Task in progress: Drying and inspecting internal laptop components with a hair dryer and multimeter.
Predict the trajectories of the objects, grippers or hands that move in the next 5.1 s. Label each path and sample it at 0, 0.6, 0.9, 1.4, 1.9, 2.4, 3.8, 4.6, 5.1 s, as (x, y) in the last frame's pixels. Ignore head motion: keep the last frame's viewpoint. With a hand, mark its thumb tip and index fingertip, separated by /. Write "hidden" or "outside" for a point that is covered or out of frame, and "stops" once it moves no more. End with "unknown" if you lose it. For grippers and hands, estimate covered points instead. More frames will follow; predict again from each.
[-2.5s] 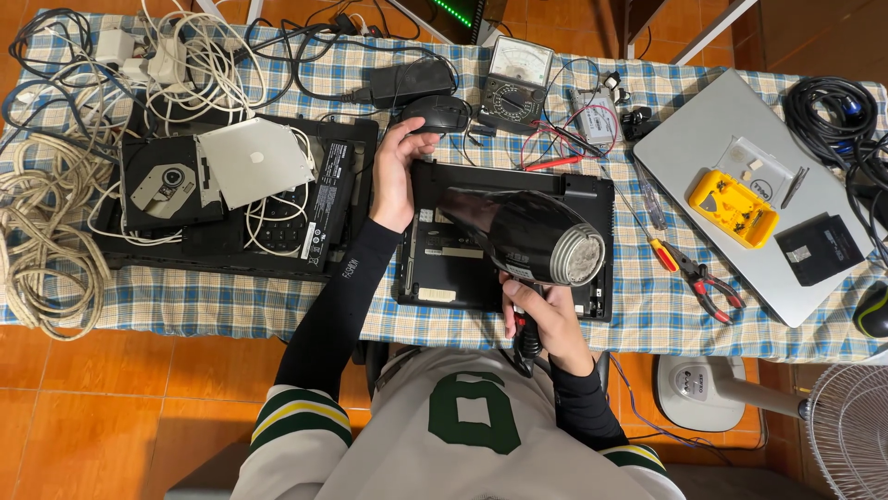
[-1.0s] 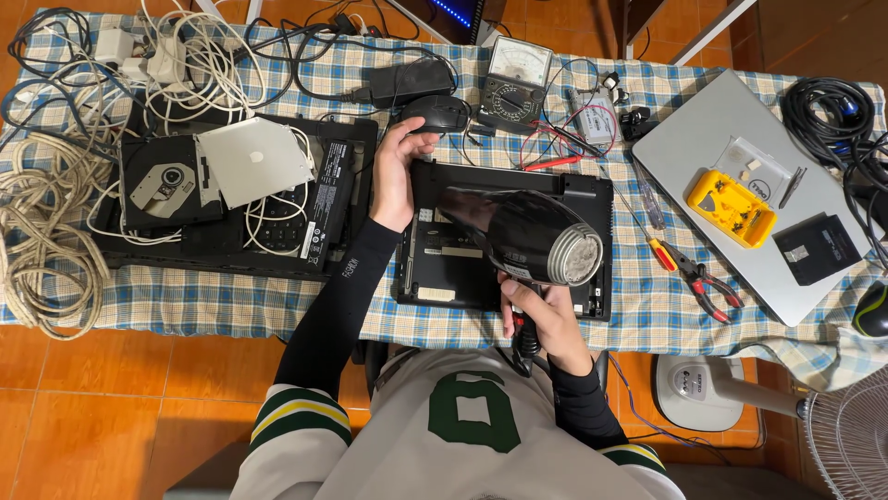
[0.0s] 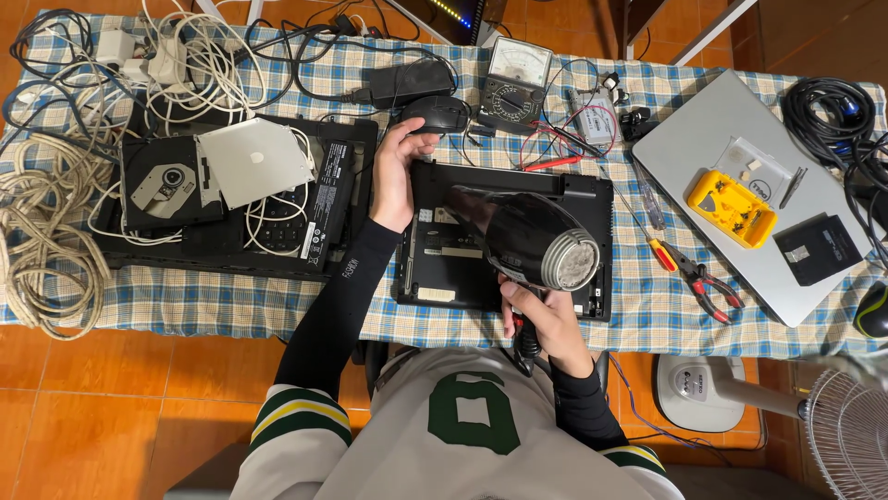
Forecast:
black hair dryer: (529, 237) (531, 239) (529, 239) (537, 242) (600, 247) (658, 241) (715, 253) (654, 289) (542, 234)
left hand: (402, 129)/(422, 122) (403, 129)/(423, 122) (404, 130)/(424, 123) (407, 130)/(426, 124) (409, 134)/(428, 128) (454, 168)/(464, 163) (485, 193)/(485, 180) (391, 140)/(415, 150) (346, 131)/(380, 128)
right hand: (509, 288)/(500, 282) (510, 290)/(500, 285) (509, 290)/(499, 283) (514, 292)/(506, 286) (572, 294)/(563, 287) (620, 285)/(606, 283) (679, 291)/(664, 286) (630, 341)/(617, 327) (521, 291)/(516, 285)

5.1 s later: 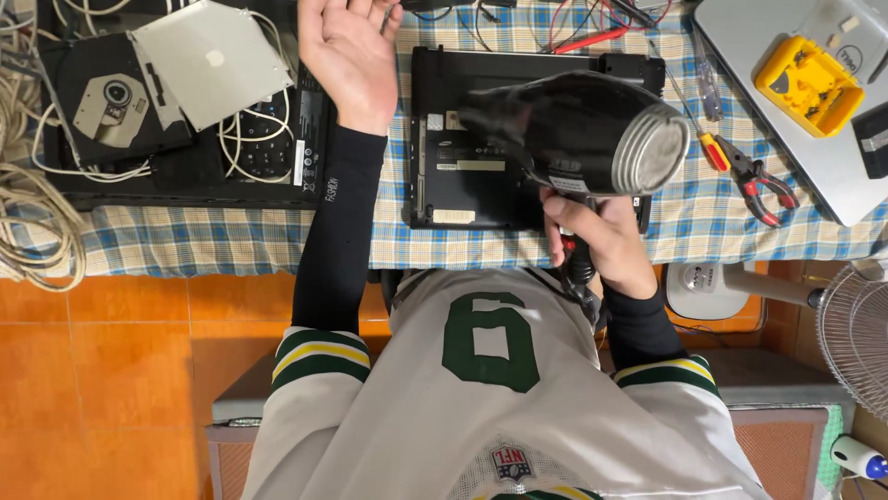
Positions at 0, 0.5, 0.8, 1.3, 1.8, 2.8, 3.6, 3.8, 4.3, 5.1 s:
black hair dryer: (583, 133) (557, 260) (539, 277) (689, 280) (774, 272) (839, 169) (852, 70) (843, 46) outside outside
left hand: outside outside outside outside outside outside (422, 6)/(442, 34) (431, 11)/(446, 4) (237, 186)/(233, 152) (280, 160)/(264, 99)
right hand: (552, 210)/(546, 201) (539, 316)/(525, 264) (554, 326)/(529, 271) (659, 347)/(650, 331) (730, 333)/(717, 318) (747, 240)/(738, 230) (777, 154)/(753, 156) (786, 136)/(748, 145) outside/(525, 6) outside

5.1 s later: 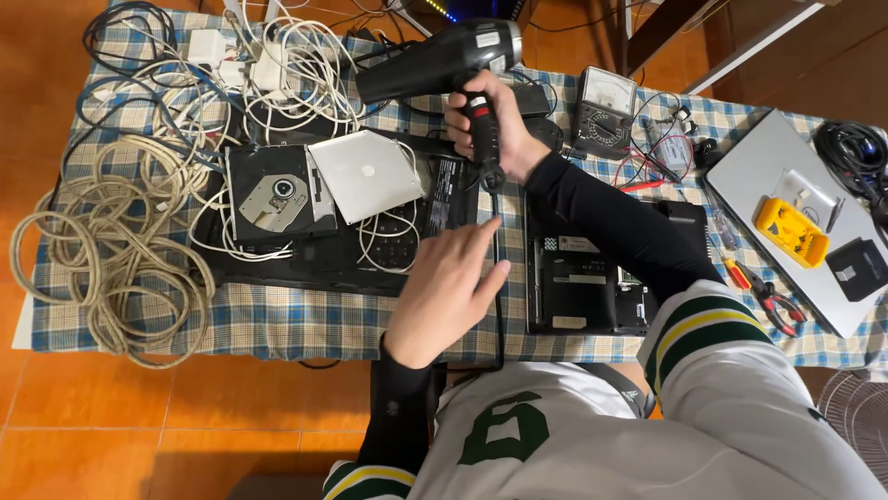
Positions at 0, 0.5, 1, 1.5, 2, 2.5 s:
black hair dryer: (447, 60) (424, 72) (468, 87) stops
left hand: (505, 263)/(491, 219) (505, 266)/(490, 226) (578, 313)/(579, 262) outside/(770, 498) outside outside
right hand: (471, 80)/(466, 105) (458, 113)/(462, 131) (584, 158)/(568, 183) (717, 181)/(692, 203) (715, 193)/(696, 206) (699, 198)/(694, 208)

